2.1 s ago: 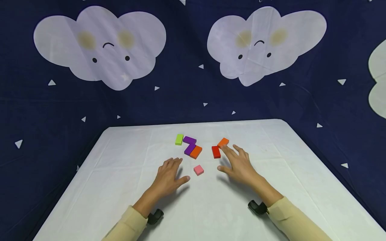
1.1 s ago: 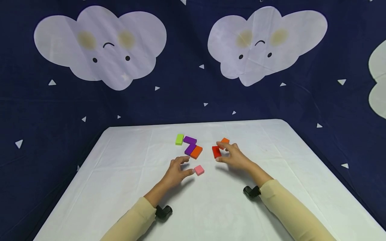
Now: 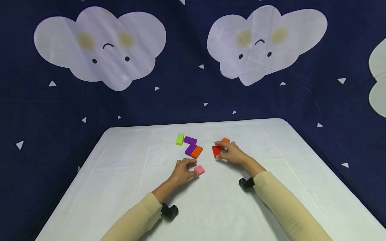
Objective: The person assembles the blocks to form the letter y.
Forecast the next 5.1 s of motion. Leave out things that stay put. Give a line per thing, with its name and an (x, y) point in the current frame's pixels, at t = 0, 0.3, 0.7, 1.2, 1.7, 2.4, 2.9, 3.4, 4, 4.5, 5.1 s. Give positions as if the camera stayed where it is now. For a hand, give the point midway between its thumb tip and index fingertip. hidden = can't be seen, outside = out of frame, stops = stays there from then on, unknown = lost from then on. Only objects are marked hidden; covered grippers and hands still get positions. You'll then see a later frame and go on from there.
small pink square block: (200, 170) (200, 170) (200, 170) (200, 170) (200, 170) (199, 170) (202, 175) (206, 179) (208, 180) stops
red rectangular block: (217, 152) (216, 152) (217, 152) (217, 153) (217, 153) (218, 153) (220, 157) (220, 162) (219, 165) (218, 168) (216, 169)
left hand: (198, 168) (199, 170) (200, 170) (200, 171) (200, 171) (199, 171) (203, 176) (208, 181) stops
right hand: (216, 151) (216, 152) (216, 152) (216, 152) (216, 153) (218, 152) (220, 155) (220, 161) (220, 164) (218, 166) (217, 168)

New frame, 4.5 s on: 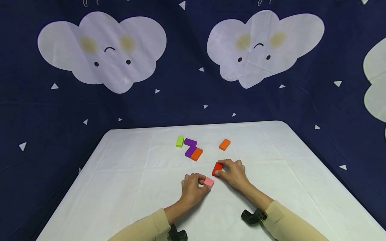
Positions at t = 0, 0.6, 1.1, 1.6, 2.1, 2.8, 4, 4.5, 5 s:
left hand: (208, 184) (209, 183) (209, 183) (210, 183) (210, 183) (209, 183) (214, 175) stops
right hand: (218, 168) (217, 170) (216, 171) (216, 171) (216, 172) (216, 172) (221, 158) (222, 155) (225, 146)

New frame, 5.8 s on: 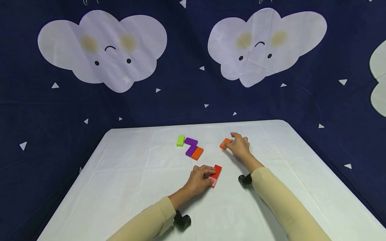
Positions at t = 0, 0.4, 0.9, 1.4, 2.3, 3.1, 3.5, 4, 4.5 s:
orange rectangular block: (225, 144) (225, 143) (225, 143) (226, 142) (222, 152) (221, 159) stops
right hand: (229, 138) (227, 141) (227, 143) (227, 142) (224, 151) (222, 158) stops

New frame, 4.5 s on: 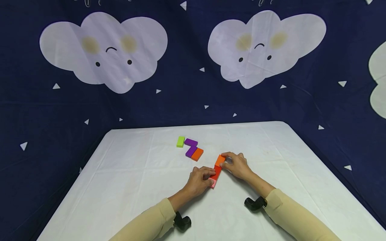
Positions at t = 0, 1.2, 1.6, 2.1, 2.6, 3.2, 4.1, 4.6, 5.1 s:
left hand: (215, 178) (215, 178) (215, 178) (207, 170) (198, 165) (192, 158) (196, 153) (195, 153) (199, 155)
right hand: (222, 160) (222, 160) (222, 160) (220, 161) (217, 166) stops

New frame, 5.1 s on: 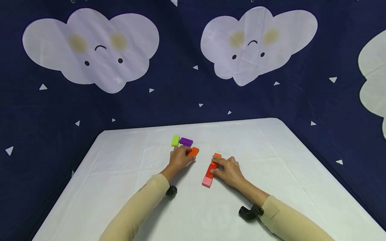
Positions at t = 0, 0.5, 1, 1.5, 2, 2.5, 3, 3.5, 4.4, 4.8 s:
orange rectangular block: (194, 153) (192, 154) (191, 154) (188, 154) (187, 161) (190, 172) (192, 177) (195, 177) stops
left hand: (194, 154) (190, 155) (189, 156) (186, 155) (184, 161) (187, 171) (190, 175) (192, 175) stops

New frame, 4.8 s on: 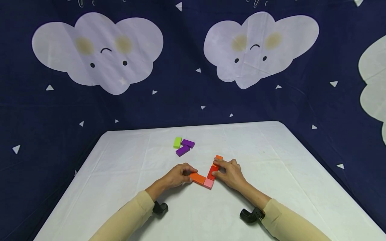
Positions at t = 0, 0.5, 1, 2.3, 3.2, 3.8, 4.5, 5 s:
left hand: (195, 177) (195, 176) (194, 173) (180, 148) (180, 149) stops

